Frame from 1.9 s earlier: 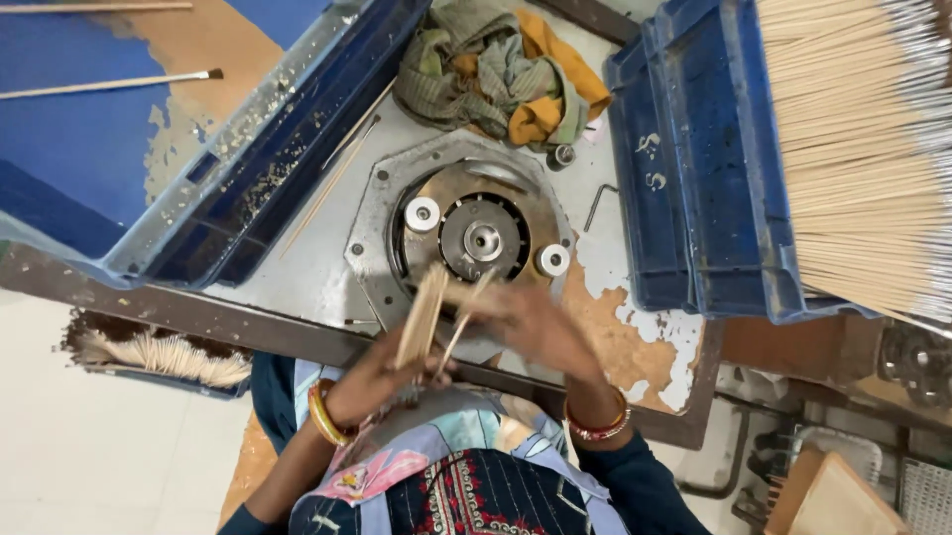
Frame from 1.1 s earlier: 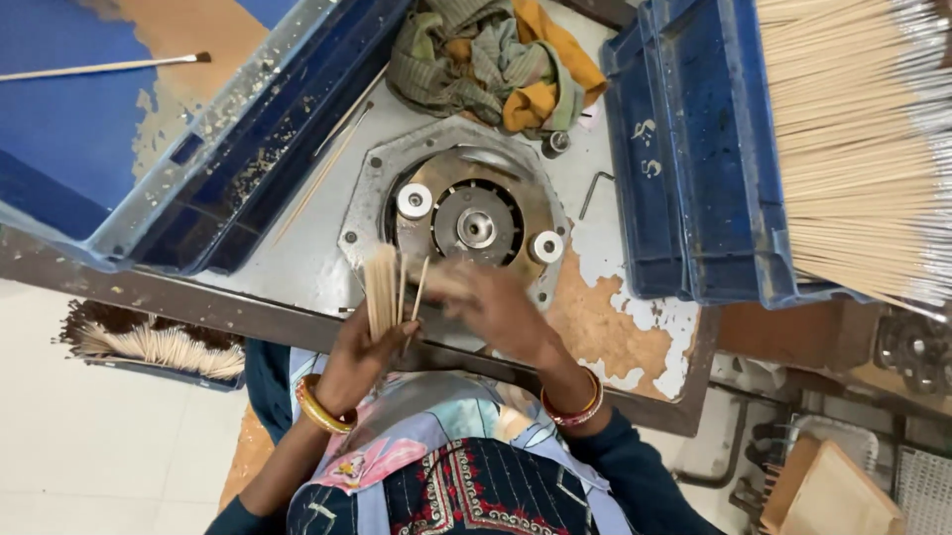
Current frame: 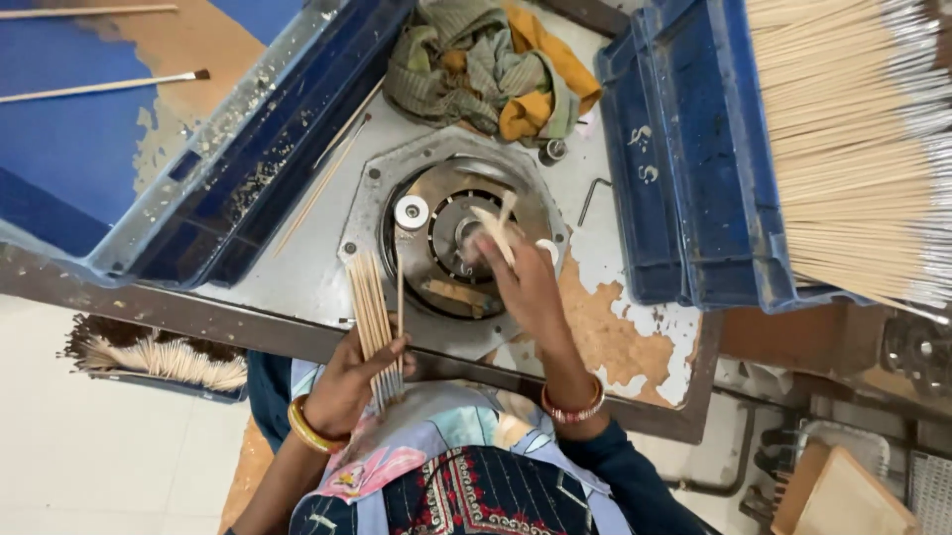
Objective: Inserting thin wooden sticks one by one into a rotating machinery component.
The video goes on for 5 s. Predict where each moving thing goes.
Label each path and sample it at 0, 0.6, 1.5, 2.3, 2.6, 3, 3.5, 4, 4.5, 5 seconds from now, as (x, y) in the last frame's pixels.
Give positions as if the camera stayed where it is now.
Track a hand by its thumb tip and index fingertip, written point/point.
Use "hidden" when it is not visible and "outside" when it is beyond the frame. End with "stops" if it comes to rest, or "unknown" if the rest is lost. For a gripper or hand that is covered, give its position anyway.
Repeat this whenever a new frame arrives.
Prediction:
bundle of thin wooden brushes: (373, 327) (380, 337) (383, 333) (376, 331) (399, 305) (382, 321) (368, 331) (361, 325) (359, 322) (369, 325)
bundle of thin wooden brushes: (498, 238) (477, 239) (476, 242) (463, 237) (421, 319) (511, 291) (465, 237) (474, 27) (624, 83) (474, 230)
thin wooden brush: hidden hidden (442, 85) (442, 85) (442, 85) (442, 85) (442, 85) (442, 85) (528, 114) (490, 232)
left hand: (397, 345)/(400, 324) (395, 353)/(403, 342) (400, 351)/(401, 328) (395, 350)/(394, 328) (412, 351)/(416, 330) (397, 345)/(398, 314) (391, 343)/(393, 325) (380, 333)/(380, 316) (378, 328)/(378, 312) (384, 334)/(387, 315)
right hand: (485, 254)/(477, 243) (496, 255)/(495, 230) (497, 256)/(494, 237) (486, 256)/(480, 230) (462, 317)/(441, 294) (490, 317)/(479, 293) (486, 253)/(482, 231) (442, 45)/(460, 46) (567, 91)/(579, 93) (485, 253)/(483, 232)

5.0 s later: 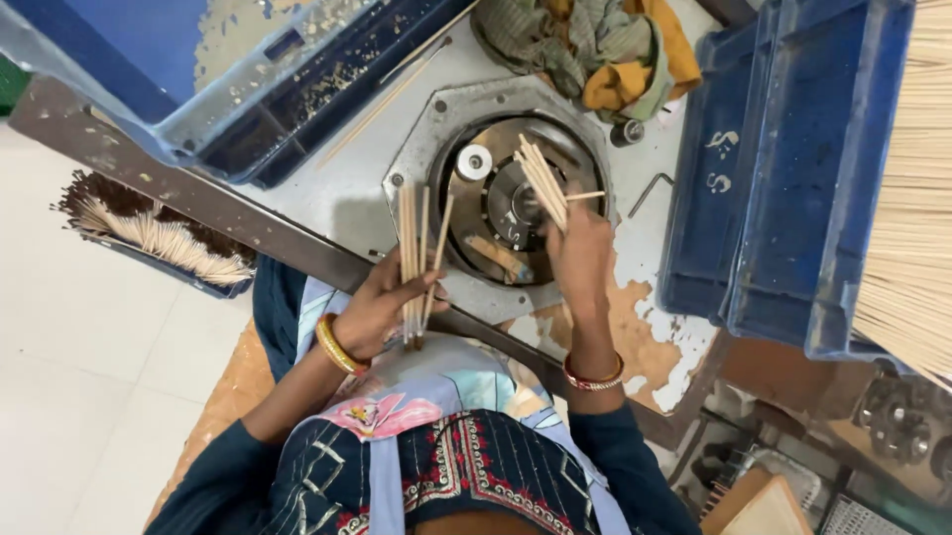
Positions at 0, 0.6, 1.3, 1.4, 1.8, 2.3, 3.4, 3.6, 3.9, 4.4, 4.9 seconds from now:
bundle of thin wooden brushes: (415, 265) (415, 267) (430, 265) (420, 262) (426, 260) (442, 256) (421, 246) (420, 256) (382, 242) (400, 266) (426, 271)
bundle of thin wooden brushes: (547, 190) (648, 242) (521, 194) (526, 190) (589, 200) (568, 223) (523, 270) (522, 250) (619, 213) (541, 208) (484, 275)
left hand: (431, 278)/(434, 259) (430, 273)/(433, 249) (440, 284)/(448, 267) (433, 280)/(440, 265) (444, 287)/(451, 260) (463, 289)/(466, 259) (430, 275)/(435, 253) (425, 280)/(429, 261) (400, 263)/(408, 243) (415, 289)/(420, 272) (432, 299)/(440, 281)
right hand: (552, 217)/(556, 194) (563, 237)/(560, 222) (547, 216)/(551, 196) (545, 221)/(553, 192) (552, 218)/(549, 219) (530, 239)/(532, 235) (484, 290)/(485, 284) (473, 273)/(475, 263) (549, 224)/(556, 227) (544, 230)/(555, 206) (523, 290)/(520, 261)

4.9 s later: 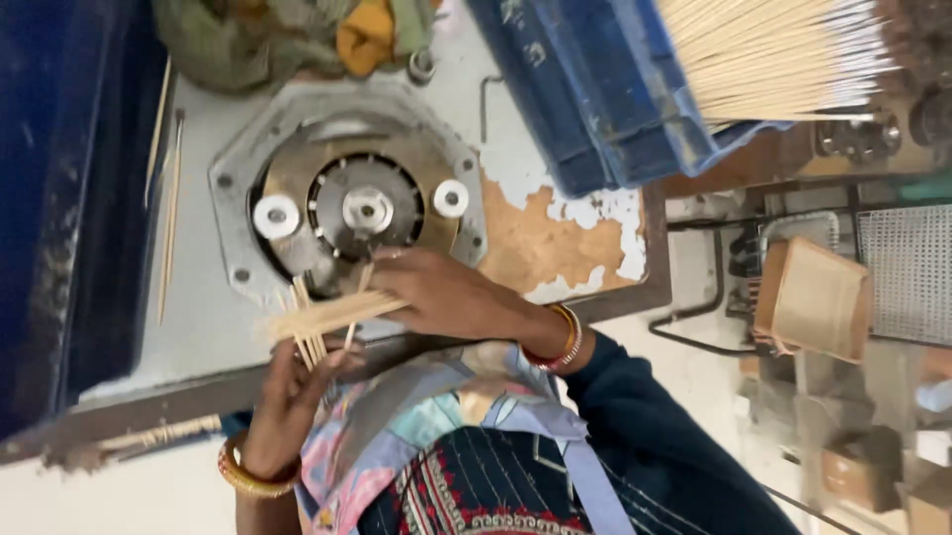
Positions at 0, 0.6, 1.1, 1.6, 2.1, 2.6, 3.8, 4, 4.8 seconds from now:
bundle of thin wooden brushes: (308, 330) (295, 345) (265, 349) (296, 348) (275, 359) (260, 362) hidden hidden hidden
bundle of thin wooden brushes: (345, 312) (355, 234) (334, 209) (321, 308) (320, 208) (366, 198) (328, 207) (355, 206) (352, 249)
left hand: (330, 352)/(329, 329) (330, 366)/(329, 341) (276, 349)/(280, 324) (299, 360)/(297, 329) (284, 367)/(288, 340) (283, 353)/(289, 333) (303, 351)/(305, 336) (305, 352)/(313, 332) (334, 353)/(336, 325)
right hand: (397, 299)/(373, 275) (371, 258)/(352, 223) (366, 225)/(345, 197) (341, 318)/(321, 303) (341, 222)/(334, 203) (378, 235)/(349, 221) (369, 226)/(347, 185) (336, 255)/(344, 249) (329, 280)/(330, 277)

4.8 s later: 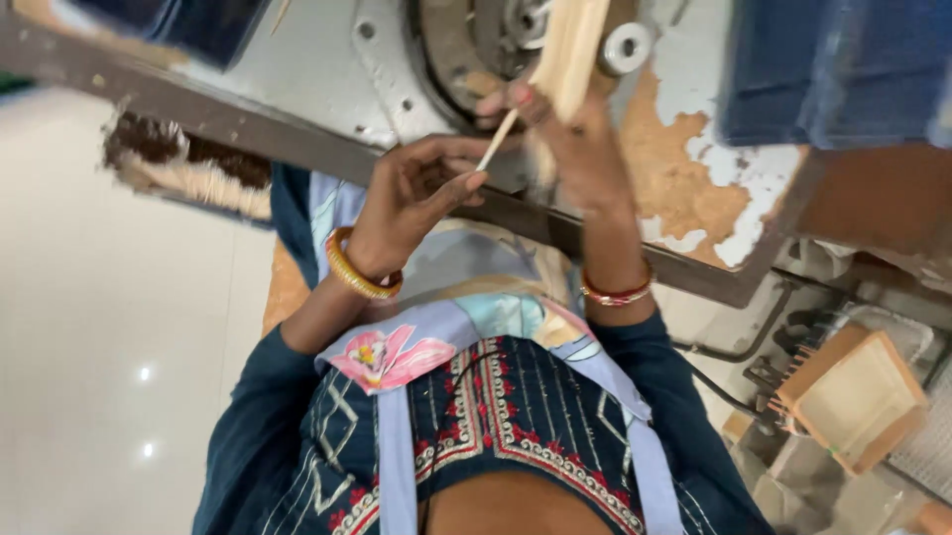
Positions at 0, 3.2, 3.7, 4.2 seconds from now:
right hand: (526, 90)/(512, 92) outside outside outside

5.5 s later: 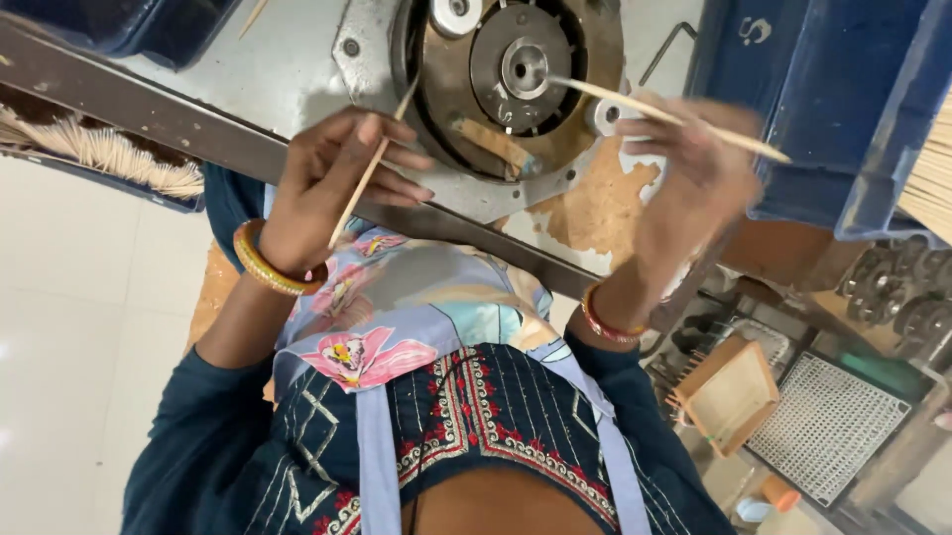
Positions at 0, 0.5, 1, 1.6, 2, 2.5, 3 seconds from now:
thin wooden brush with dark bristles: (669, 117) (645, 40) (480, 141) (596, 43) (599, 36) outside hidden
thin wooden brush with fine tip: (372, 165) (348, 136) (474, 188) (575, 74) (606, 59) outside hidden
left hand: (368, 130)/(403, 131) (382, 141)/(392, 153) (457, 214)/(459, 221) (421, 174)/(415, 167) (440, 191)/(434, 180) (456, 199)/(458, 184) (449, 210)/(448, 197)
right hand: (676, 113)/(652, 98) (586, 65)/(568, 63) (507, 173)/(504, 170) (576, 65)/(572, 57) (581, 60)/(577, 51) (902, 170)/(920, 133) (945, 63)/(941, 76)

